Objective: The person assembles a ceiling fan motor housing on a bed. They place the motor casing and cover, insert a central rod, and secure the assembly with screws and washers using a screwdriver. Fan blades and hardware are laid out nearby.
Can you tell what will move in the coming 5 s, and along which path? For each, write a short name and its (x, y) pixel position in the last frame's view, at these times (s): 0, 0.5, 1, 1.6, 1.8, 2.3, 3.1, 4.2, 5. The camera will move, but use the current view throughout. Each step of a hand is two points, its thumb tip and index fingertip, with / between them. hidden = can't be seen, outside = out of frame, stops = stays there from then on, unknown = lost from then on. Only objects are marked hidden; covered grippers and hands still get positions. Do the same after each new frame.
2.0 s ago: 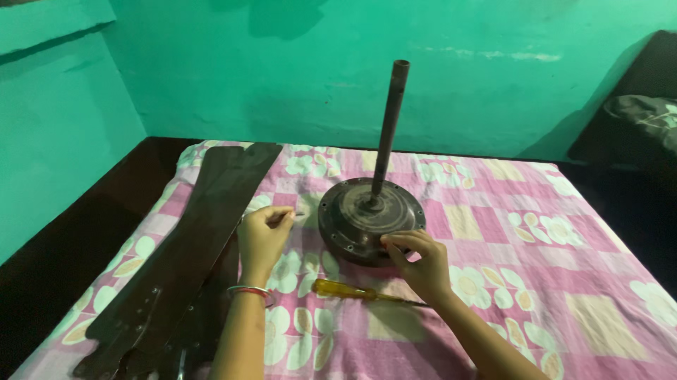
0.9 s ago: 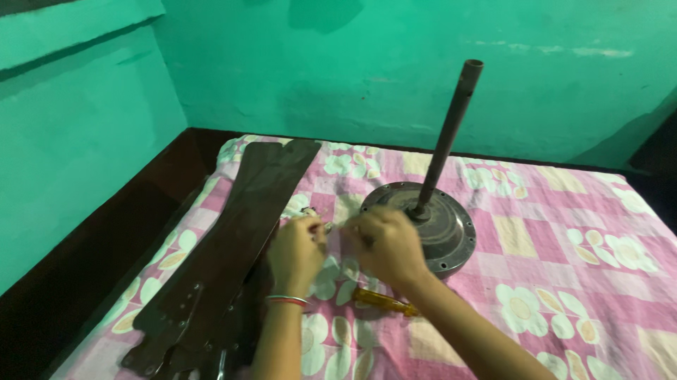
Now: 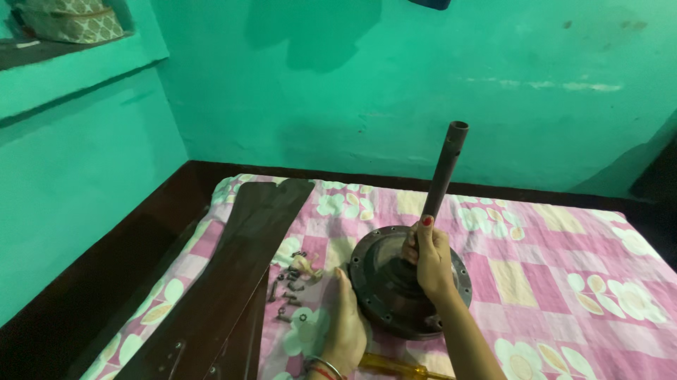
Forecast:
fan motor cover with central rod: (415, 270) (465, 257) (523, 302) (515, 283) (525, 280) (535, 278) (541, 287) stops
left hand: (338, 275)/(356, 261) (332, 273)/(352, 259) (339, 267)/(347, 257) (376, 276)/(341, 247) (378, 278)/(347, 249) (381, 283)/(355, 256) (374, 285)/(350, 256) (240, 327)/(212, 295) (256, 338)/(259, 328)
right hand: (429, 218)/(415, 243) (579, 209)/(512, 226) (640, 267)/(577, 280) (567, 257)/(531, 257) (556, 258)/(527, 255) (562, 274)/(537, 261) (414, 275)/(435, 232) (292, 325)/(299, 278) (312, 317)/(302, 302)

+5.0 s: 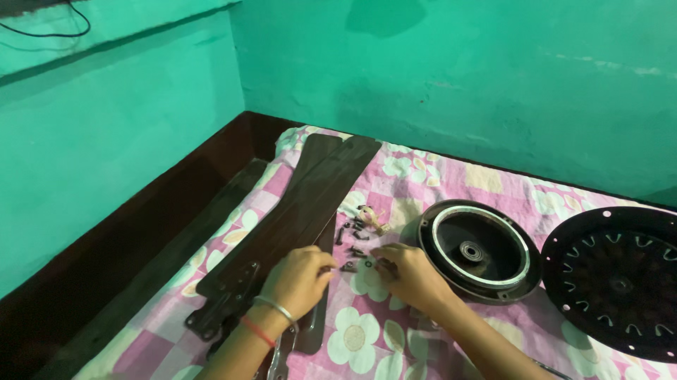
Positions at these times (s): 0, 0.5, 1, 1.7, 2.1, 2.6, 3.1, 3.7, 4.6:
small beige plastic piece: (368, 217) (368, 217) (368, 217) (368, 217) (368, 217) (368, 217) (368, 217) (373, 217) (392, 239)
long dark bolt: (340, 234) (340, 234) (345, 230) (346, 268) stops
left hand: (329, 274)/(331, 267) (343, 266)/(342, 260) (346, 237)/(347, 229) (338, 266)/(341, 259) (355, 266)/(354, 267) (358, 256)/(356, 253) (352, 261)/(345, 257) (355, 213)/(362, 204) (373, 232)/(367, 229)
right hand: (380, 266)/(371, 251) (375, 259)/(371, 246) (381, 257)/(376, 245) (373, 249)/(367, 235) (374, 249)/(367, 236) (371, 250)/(368, 242) (378, 264)/(377, 251) (382, 230)/(384, 213) (394, 259)/(402, 257)

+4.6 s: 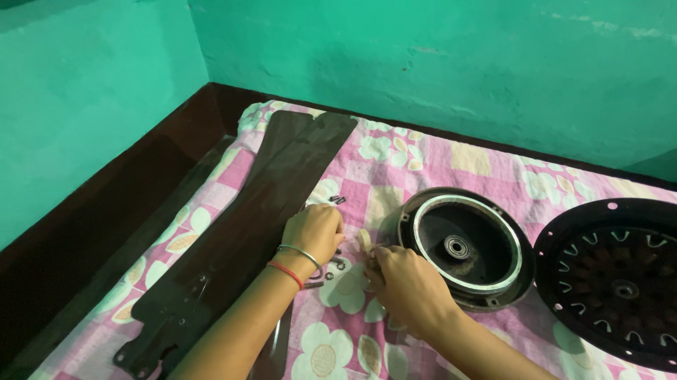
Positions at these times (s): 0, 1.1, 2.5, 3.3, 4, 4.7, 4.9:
left hand: (345, 235)/(339, 232) (319, 238)/(317, 235) (347, 221)/(344, 212) (337, 198)/(341, 195) (334, 234)/(338, 225) (320, 244)/(331, 235) (322, 248)/(339, 241)
right hand: (369, 271)/(379, 266) (378, 234)/(370, 229) (376, 235)/(367, 226) (378, 228)/(372, 218) (380, 231)/(373, 222) stops

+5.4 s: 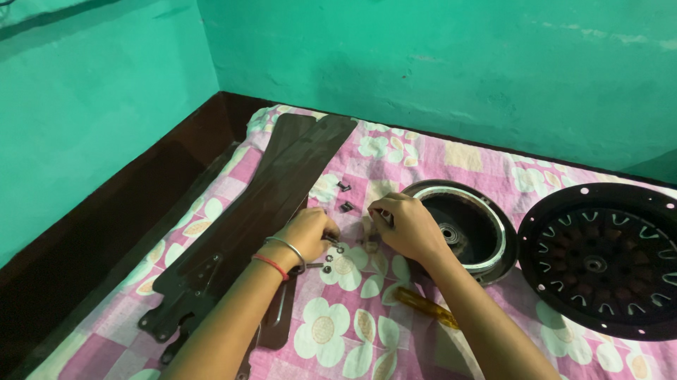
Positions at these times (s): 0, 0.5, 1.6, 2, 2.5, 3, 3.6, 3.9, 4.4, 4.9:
fan motor cover with central rod: (598, 261) (598, 261) (598, 261) (602, 246) (615, 257) (593, 246) (641, 251) (639, 257) (634, 261) (654, 268)
round motor casing with silver ring: (456, 233) (456, 233) (462, 229) (450, 226) (463, 231) (474, 233) (501, 234) stops
yellow-handled screwdriver: (441, 315) (441, 315) (441, 315) (441, 315) (441, 315) (441, 315) (441, 315) (445, 316) (497, 248) (620, 267)
left hand: (331, 244)/(338, 234) (331, 254)/(336, 233) (406, 210)/(398, 199) (394, 196)/(388, 191) (393, 210)/(392, 196) (401, 205)/(403, 194) (435, 254)/(416, 241) (403, 311)/(410, 279) (517, 227)/(521, 206) outside
right hand: (377, 217)/(369, 210) (377, 217)/(369, 210) outside (627, 251)/(608, 237) (649, 232)/(617, 233) outside/(645, 217) outside/(666, 217) outside/(652, 218) (672, 194)/(632, 223) (656, 198)/(624, 223)

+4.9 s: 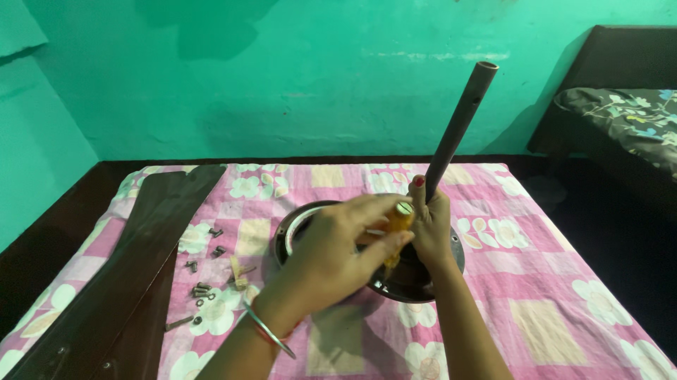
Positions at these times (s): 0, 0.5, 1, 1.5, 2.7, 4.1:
fan motor cover with central rod: (418, 234) (391, 215) (365, 194) (365, 199) (332, 224) (327, 229)
yellow-handled screwdriver: (394, 241) (376, 240) (361, 215) (356, 219) (360, 230) (346, 240)
left hand: (410, 238)/(409, 193) (384, 252)/(390, 227) (367, 221)/(369, 194) (365, 225)/(365, 202) (367, 241)/(366, 190) (340, 181)/(340, 204)
right hand: (417, 181)/(412, 203) (418, 162)/(406, 193) (384, 131)/(381, 166) (369, 143)/(366, 170) (332, 185)/(331, 196) (336, 256)/(335, 247)

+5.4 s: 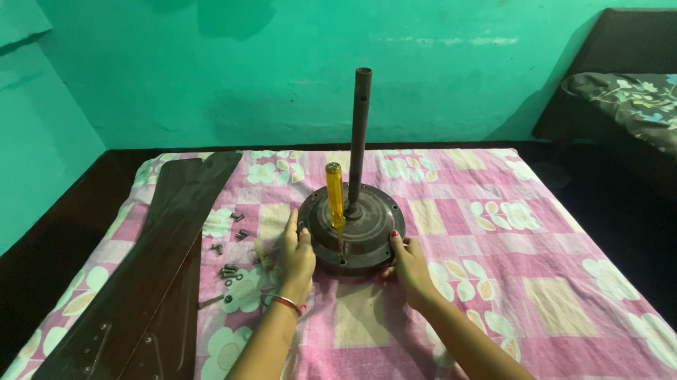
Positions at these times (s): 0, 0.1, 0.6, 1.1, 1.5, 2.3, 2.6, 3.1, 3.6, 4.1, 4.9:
yellow-handled screwdriver: (337, 214) (337, 214) (356, 201) (386, 211) (353, 210) (384, 205) (347, 191) (335, 313) (316, 317) stops
left hand: (305, 231)/(296, 211) (301, 226)/(292, 206) (369, 173)/(364, 209) (385, 173)/(384, 210) (349, 167)/(357, 210) (379, 174)/(379, 213) (334, 153)/(348, 199) (367, 332)/(345, 312) (239, 229)/(234, 238) (223, 244)/(220, 249) (224, 240)/(220, 245)
right hand: (397, 234)/(390, 244) (395, 234)/(388, 240) (401, 213)/(404, 201) (390, 231)/(399, 206) (355, 278)/(411, 206) (356, 277)/(396, 212) (356, 277)/(397, 212) (355, 279)/(390, 214) (318, 278)/(317, 251) (236, 285)/(241, 276) (249, 271)/(248, 272)

